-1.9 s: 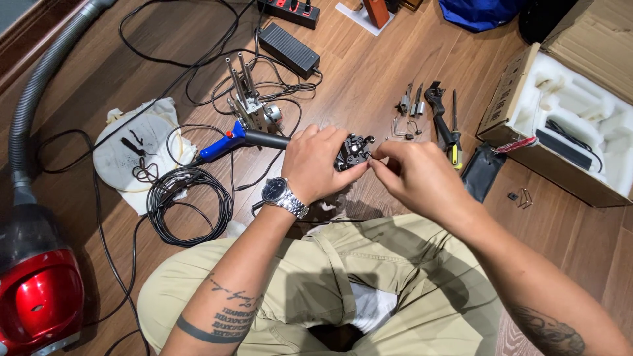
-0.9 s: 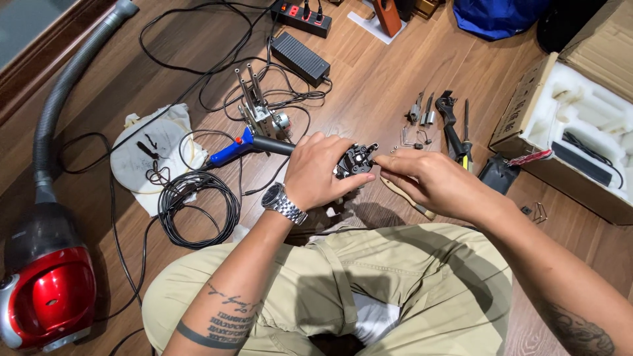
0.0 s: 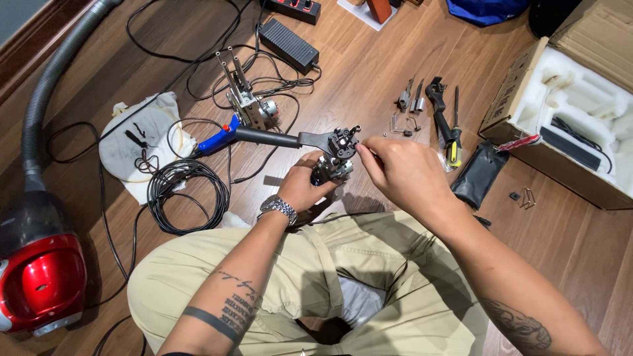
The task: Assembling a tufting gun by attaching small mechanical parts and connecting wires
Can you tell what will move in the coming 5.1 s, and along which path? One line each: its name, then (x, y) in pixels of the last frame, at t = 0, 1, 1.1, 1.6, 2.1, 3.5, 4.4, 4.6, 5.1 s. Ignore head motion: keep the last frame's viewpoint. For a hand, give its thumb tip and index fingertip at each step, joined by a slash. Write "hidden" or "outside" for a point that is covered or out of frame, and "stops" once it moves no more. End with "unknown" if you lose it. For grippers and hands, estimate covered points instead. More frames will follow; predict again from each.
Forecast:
small hex key: (358, 144) (357, 140) (356, 140) (361, 140) (360, 139) (361, 141) (371, 147) (371, 151) (364, 148)
left hand: (337, 185)/(325, 154) (345, 180)/(330, 160) (344, 180)/(329, 160) (344, 181)/(330, 162) (349, 176)/(332, 158) (350, 179)/(333, 159) (347, 182)/(337, 156) (346, 184)/(336, 157) (341, 189)/(312, 157)
right hand: (365, 149)/(368, 153) (360, 149)/(376, 161) (359, 148)/(376, 160) (361, 146)/(377, 159) (361, 147)/(374, 161) (367, 145)/(378, 153) (383, 157)/(371, 149) (383, 162)/(374, 154) (368, 157)/(371, 155)

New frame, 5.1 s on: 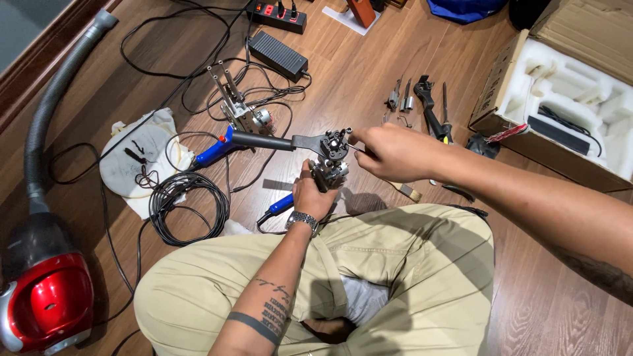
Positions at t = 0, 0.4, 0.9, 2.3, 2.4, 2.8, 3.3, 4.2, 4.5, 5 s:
tufting gun with black side handle: (329, 161) (330, 163) (333, 165) (330, 164) (334, 181) (342, 175) (341, 173) (348, 170) (348, 169) (347, 164)
small hex key: (356, 148) (354, 151) (359, 163) hidden hidden (375, 156) (369, 164) (359, 180) (356, 180) (352, 170)
left hand: (338, 191)/(308, 161) (336, 188)/(316, 162) (330, 194)/(318, 158) (329, 188)/(317, 167) (333, 193)/(325, 171) (336, 195)/(328, 168) (341, 200)/(325, 167) (361, 189)/(334, 163) (360, 189)/(332, 162) (358, 188)/(330, 159)
right hand: (360, 157)/(363, 155) (367, 165)/(372, 163) (361, 175)/(371, 155) (363, 162)/(339, 136) (379, 166)/(344, 154) (378, 163)/(370, 147) (377, 170)/(369, 169) (363, 177)/(364, 182) (357, 175)/(359, 181) (353, 165)/(356, 175)

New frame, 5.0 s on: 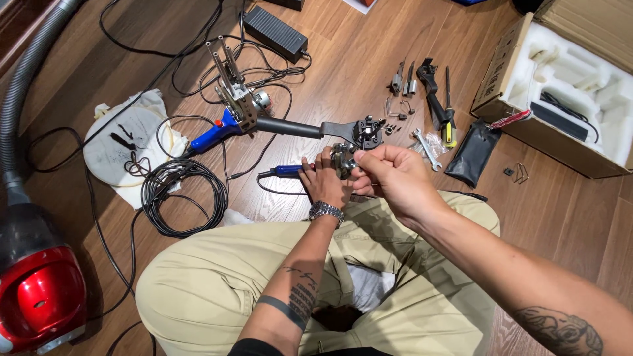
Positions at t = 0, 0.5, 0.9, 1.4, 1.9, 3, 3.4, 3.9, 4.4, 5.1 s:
small hex key: (355, 158) (362, 152) (358, 153) (354, 152) (364, 157) (388, 130) (387, 130) (381, 137) (383, 138) (385, 131)
left hand: (356, 178)/(327, 148) (347, 182)/(331, 151) (357, 178)/(331, 155) (343, 183)/(329, 155) (350, 176)/(329, 156) (356, 174)/(329, 154) stops
right hand: (357, 153)/(360, 163) (358, 162)/(374, 167) (364, 164)/(375, 169) (359, 166)/(372, 166) (373, 164)/(376, 158) (402, 144)/(388, 139) (395, 142)/(387, 149) (388, 140)/(375, 153) (383, 144)/(379, 160) (384, 142)/(392, 129)

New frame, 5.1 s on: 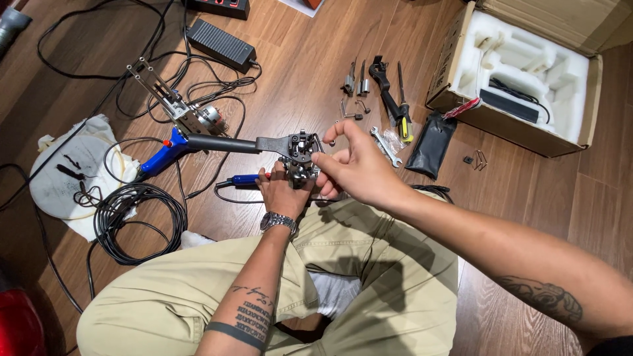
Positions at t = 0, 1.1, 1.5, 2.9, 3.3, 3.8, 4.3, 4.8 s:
small hex key: (318, 143) (316, 142) (316, 143) (316, 141) (314, 123) (304, 133) stops
right hand: (315, 156)/(325, 141) (323, 156)/(308, 135) (323, 146)/(310, 135) (324, 142)/(336, 150) (331, 126)/(322, 124) (321, 135)/(310, 137) (328, 133)/(309, 132) (320, 129)/(311, 133)

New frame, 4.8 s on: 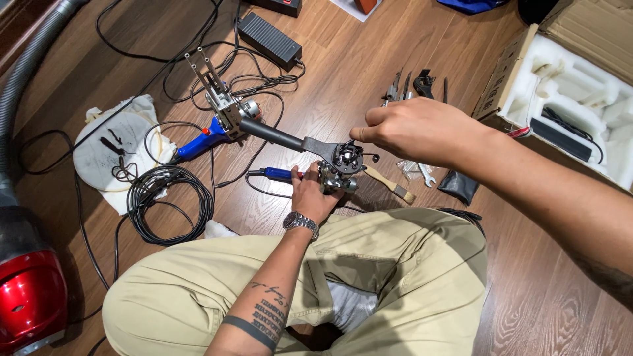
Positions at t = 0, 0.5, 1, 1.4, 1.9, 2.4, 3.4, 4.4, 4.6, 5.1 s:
tufting gun with black side handle: (338, 169) (341, 172) (341, 171) (337, 175) (340, 174) (341, 175) (346, 176) (344, 173) (342, 173) (355, 177)
small hex key: (352, 140) (341, 149) (340, 148) hidden hidden hidden (334, 135) (351, 113) (378, 121) (377, 149)
left hand: (346, 188)/(317, 165) (346, 191)/(321, 166) (349, 190)/(323, 167) (341, 193)/(321, 167) (343, 191)/(325, 168) (345, 193)/(324, 167) (350, 193)/(333, 167) (353, 195)/(329, 158) (350, 200)/(310, 156) (366, 202)/(362, 201)
right hand: (372, 134)/(361, 137) (367, 125)/(351, 147) (369, 128)/(352, 142) (358, 128)/(358, 141) (353, 131)/(367, 141) (359, 125)/(369, 139) (369, 121)/(333, 127) (371, 111)/(365, 111) (394, 117)/(384, 120) (393, 145)/(381, 146)

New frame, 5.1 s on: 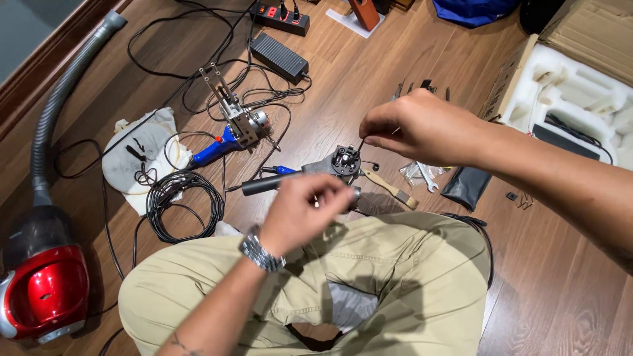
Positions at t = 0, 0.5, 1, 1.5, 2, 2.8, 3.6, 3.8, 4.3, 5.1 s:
tufting gun with black side handle: (341, 170) (341, 182) (342, 181) (336, 179) (330, 180) stops
small hex key: (361, 144) (359, 149) (359, 149) (357, 157) (333, 151) hidden hidden hidden hidden hidden
left hand: (350, 194)/(348, 194) (346, 150)/(361, 146) (353, 152)/(363, 153) (325, 137)/(315, 152) (325, 159)/(331, 142) (337, 159)/(338, 150) (340, 162)/(341, 151) (337, 161)/(338, 156) (342, 165)/(344, 152) (335, 162)/(340, 156)
right hand: (375, 140)/(365, 142) (373, 141)/(366, 142) (371, 146)/(368, 151) (373, 160)/(368, 152) (350, 153)/(352, 152) (346, 156)/(346, 156) (350, 155)/(346, 158) (340, 155)/(341, 150) (346, 149)/(336, 155) (342, 154)/(336, 151)

